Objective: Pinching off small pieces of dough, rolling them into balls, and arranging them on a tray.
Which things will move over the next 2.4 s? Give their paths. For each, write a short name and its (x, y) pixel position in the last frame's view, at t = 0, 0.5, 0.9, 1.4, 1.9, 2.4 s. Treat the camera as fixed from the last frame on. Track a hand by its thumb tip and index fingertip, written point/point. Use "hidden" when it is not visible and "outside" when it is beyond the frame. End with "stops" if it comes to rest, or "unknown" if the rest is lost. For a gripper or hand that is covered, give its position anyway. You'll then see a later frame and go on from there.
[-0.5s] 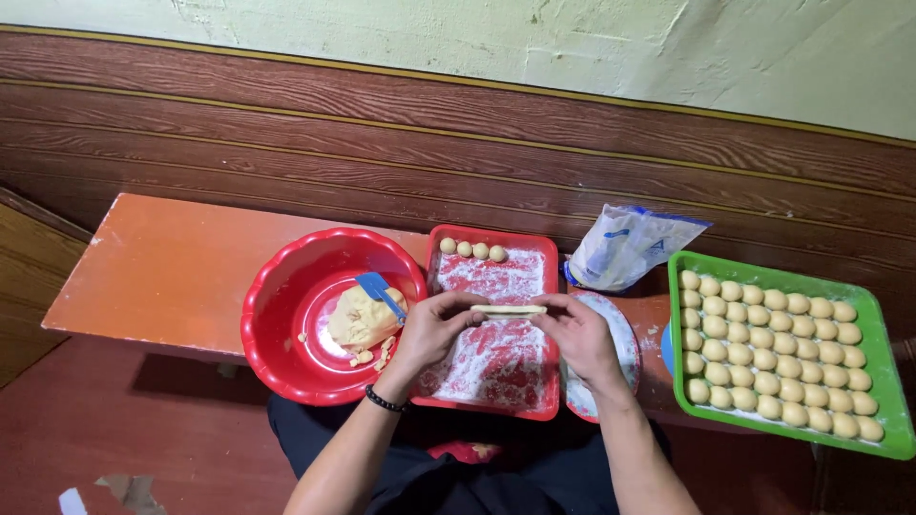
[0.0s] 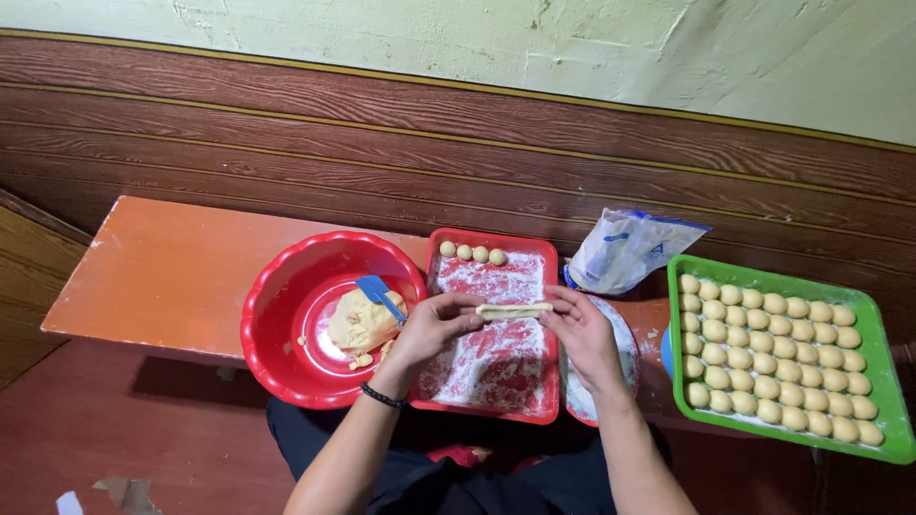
small strip of pale dough: (514, 309) (521, 318) (511, 307) (503, 316) (512, 323) (509, 329)
left hand: (480, 320)/(483, 299) (509, 333)/(508, 315) (492, 318)/(488, 302) (506, 326)/(499, 303) (506, 333)/(505, 314) (487, 332)/(492, 315)
right hand: (543, 316)/(551, 284) (547, 318)/(548, 289) (543, 319)/(552, 289) (520, 334)/(537, 294) (524, 330)/(523, 308) (531, 330)/(528, 312)

